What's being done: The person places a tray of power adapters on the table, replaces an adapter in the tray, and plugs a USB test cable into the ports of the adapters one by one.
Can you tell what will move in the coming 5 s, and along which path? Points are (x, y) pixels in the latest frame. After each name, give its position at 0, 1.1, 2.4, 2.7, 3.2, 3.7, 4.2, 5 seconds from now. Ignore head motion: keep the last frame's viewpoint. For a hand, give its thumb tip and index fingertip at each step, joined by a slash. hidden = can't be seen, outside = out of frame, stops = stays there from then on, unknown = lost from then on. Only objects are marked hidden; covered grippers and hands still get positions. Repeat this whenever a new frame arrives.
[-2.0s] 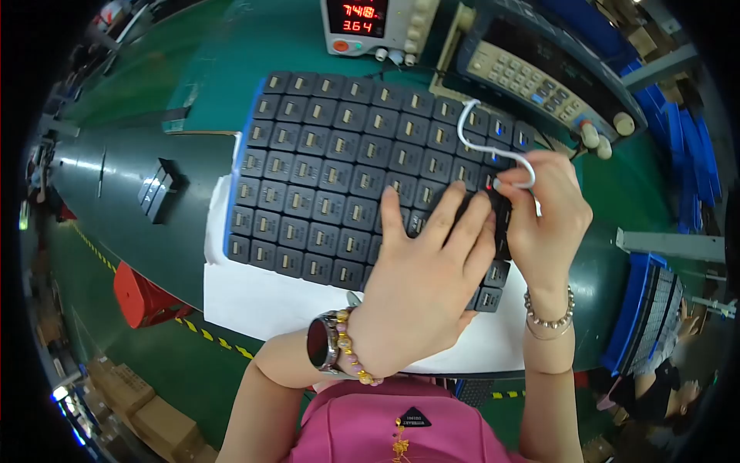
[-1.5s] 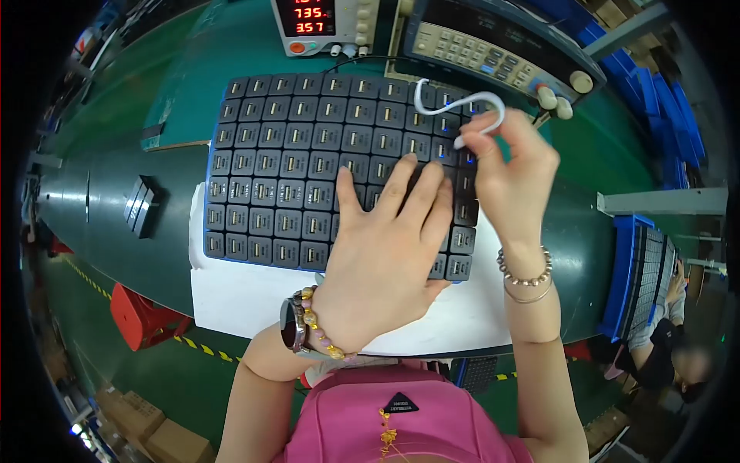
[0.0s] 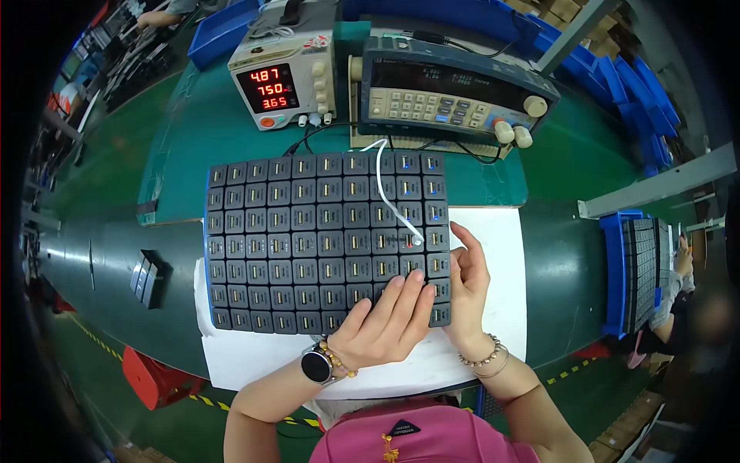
white USB test cable: (380, 189) (381, 176) (401, 179) (401, 180) (400, 183) (414, 192) (410, 181) (383, 215)
left hand: (428, 325)/(423, 287) (425, 315)/(418, 248) (443, 315)/(445, 263) (443, 315)/(444, 265) (445, 313)/(443, 263) (438, 318)/(437, 287) (349, 142)/(361, 137) (357, 182)/(370, 160)
right hand: (445, 252)/(451, 226) (419, 222)/(423, 225) (468, 218)/(468, 195) (444, 228)/(447, 216) (447, 223)/(450, 220) (447, 246)/(456, 244) (452, 252)/(448, 240) (450, 249)/(444, 229)

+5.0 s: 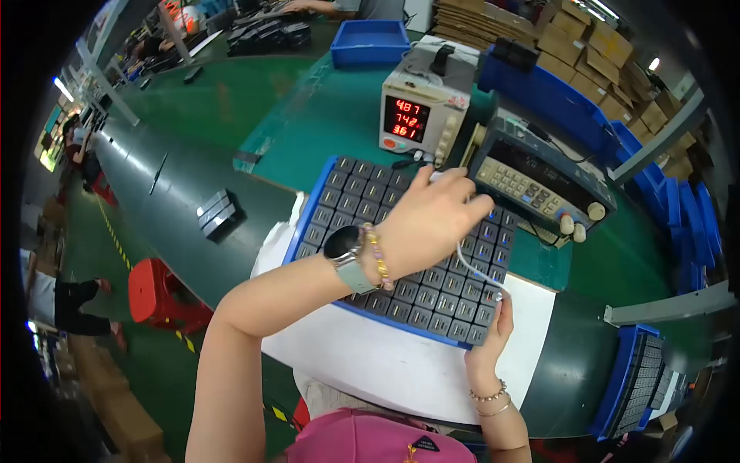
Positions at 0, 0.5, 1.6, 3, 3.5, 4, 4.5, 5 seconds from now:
white USB test cable: (460, 255) (467, 254) (467, 252) (489, 255) (488, 244) stops
black power adapter: (466, 310) (466, 310) (466, 310) (466, 310) (466, 310) (467, 293) stops
left hand: (458, 221)/(474, 210) (449, 342)/(470, 317) (445, 343)/(461, 312) (444, 338)/(456, 309) (444, 331)/(457, 320) (442, 333)/(455, 323) (445, 344)/(444, 318) (422, 346)/(459, 288)
right hand: (495, 301)/(495, 286) (497, 297)/(501, 285) (488, 294)/(492, 294) (509, 295)/(509, 293) (512, 304)/(517, 282) (491, 305)/(486, 290) (473, 311)/(479, 305) (485, 335)/(483, 291)

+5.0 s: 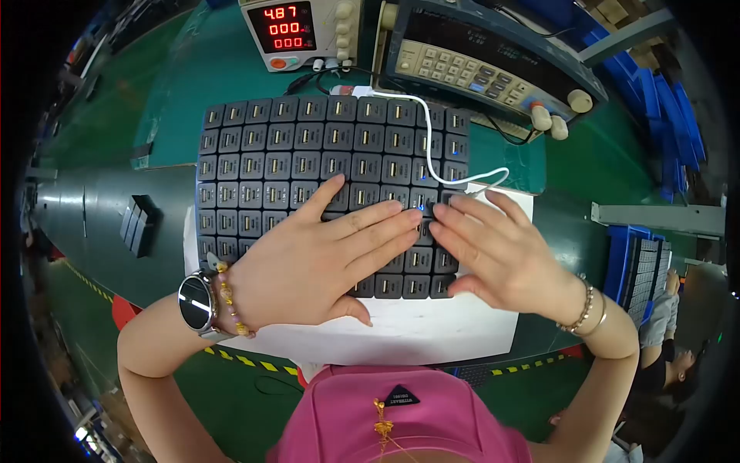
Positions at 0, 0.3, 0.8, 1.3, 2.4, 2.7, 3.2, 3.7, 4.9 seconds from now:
black power adapter: (423, 233) (423, 233) (415, 229) (413, 229) (417, 232) outside outside hidden hidden
black power adapter: (143, 227) (143, 227) (143, 227) (143, 227) (143, 227) (143, 227) (143, 227) (143, 235) (444, 243)
left hand: (373, 323)/(404, 234) (365, 324)/(388, 242) (351, 298)/(384, 246) (337, 295)/(383, 242) (334, 301)/(372, 248) (336, 299)/(379, 245) (340, 296)/(382, 245) (337, 289)/(371, 246) (333, 297)/(381, 243)
right hand: (454, 287)/(439, 232) (467, 294)/(450, 242) (451, 245)/(436, 232) (431, 252)/(415, 236) (452, 274)/(418, 251) unknown

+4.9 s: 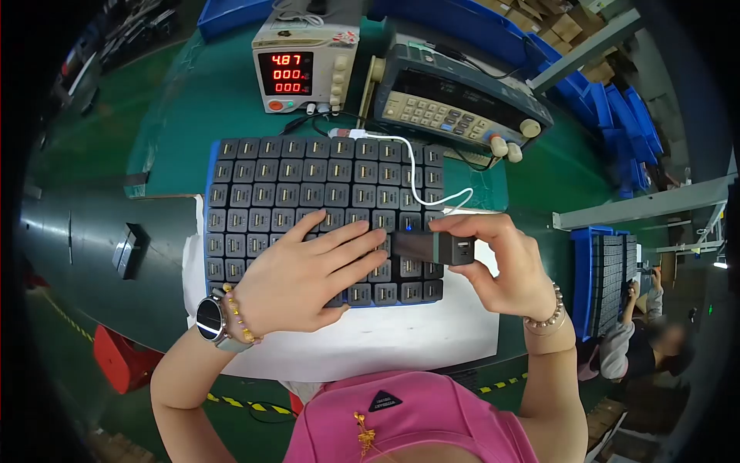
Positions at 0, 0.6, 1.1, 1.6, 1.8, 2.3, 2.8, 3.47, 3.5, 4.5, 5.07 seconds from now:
white USB test cable: (414, 192) (414, 192) (414, 192) (414, 192) (414, 192) (414, 192) (414, 192) (414, 192) (414, 192) (399, 197) (388, 197)
black power adapter: (431, 248) (436, 247) (433, 264) (430, 247) (411, 247) stops
left hand: (339, 307)/(380, 255) (341, 306)/(381, 254) (340, 307)/(385, 254) (340, 303)/(386, 253) (339, 304)/(383, 253) (350, 307)/(390, 255) (377, 299)/(401, 252) (180, 325)/(160, 283) (185, 331)/(164, 288) (407, 306)/(404, 266) (413, 298)/(404, 262)
right hand: (454, 267)/(447, 229) (454, 261)/(441, 227) (463, 273)/(448, 251) (459, 240)/(421, 246) (424, 264)/(398, 239) (424, 302)/(430, 238) (405, 304)/(426, 255) (331, 233)/(308, 183) (334, 234)/(312, 184) (450, 229)/(447, 230) (424, 253)/(425, 254)

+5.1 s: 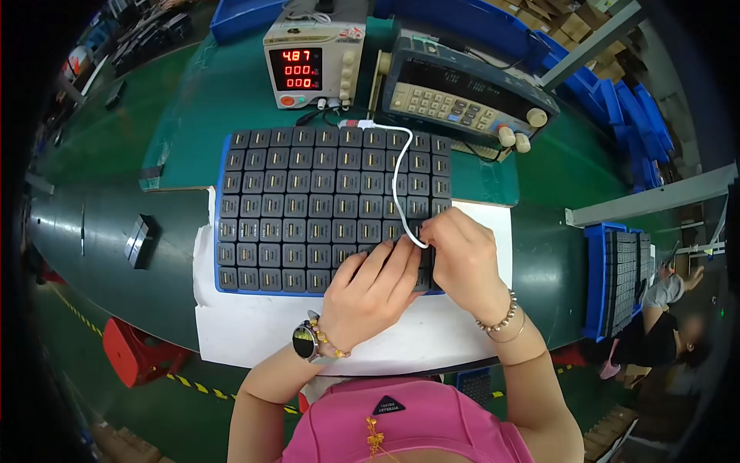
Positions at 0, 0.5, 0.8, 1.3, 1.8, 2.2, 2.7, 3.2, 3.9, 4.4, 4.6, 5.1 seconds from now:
white USB test cable: (394, 183) (396, 180) (396, 180) (393, 179) (405, 193) (400, 188) (399, 189) (399, 189) (394, 180) (392, 175) (392, 179) (418, 184)
left hand: (420, 287)/(411, 249) (420, 290)/(417, 255) (417, 290)/(418, 259) (417, 287)/(416, 261) (415, 290)/(411, 268) (408, 287)/(414, 279) (410, 287)/(416, 280) (414, 290)/(414, 280) (414, 295)/(416, 270) (410, 284)/(417, 252) (413, 285)/(418, 252) (413, 291)/(416, 258)
right hand: (431, 240)/(432, 239) (468, 218)/(471, 201) (432, 234)/(432, 226) (427, 230)/(434, 229) (432, 255)/(438, 253) (428, 256)/(431, 253) (429, 254)/(432, 252) (432, 228)/(439, 227) (430, 229)/(433, 230) (428, 230)/(430, 229) (430, 230)/(431, 230) (462, 231)/(466, 230)

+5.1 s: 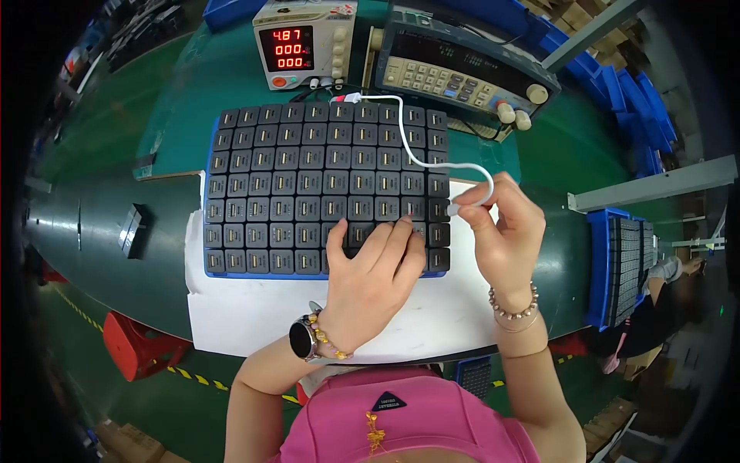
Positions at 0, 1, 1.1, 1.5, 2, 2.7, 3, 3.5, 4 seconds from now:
white USB test cable: (412, 156) (382, 158) (382, 158) (383, 158) (385, 157) (387, 156) (399, 159) (386, 150) (384, 150)
right hand: (460, 207)/(464, 205) (423, 206)/(429, 205) stops

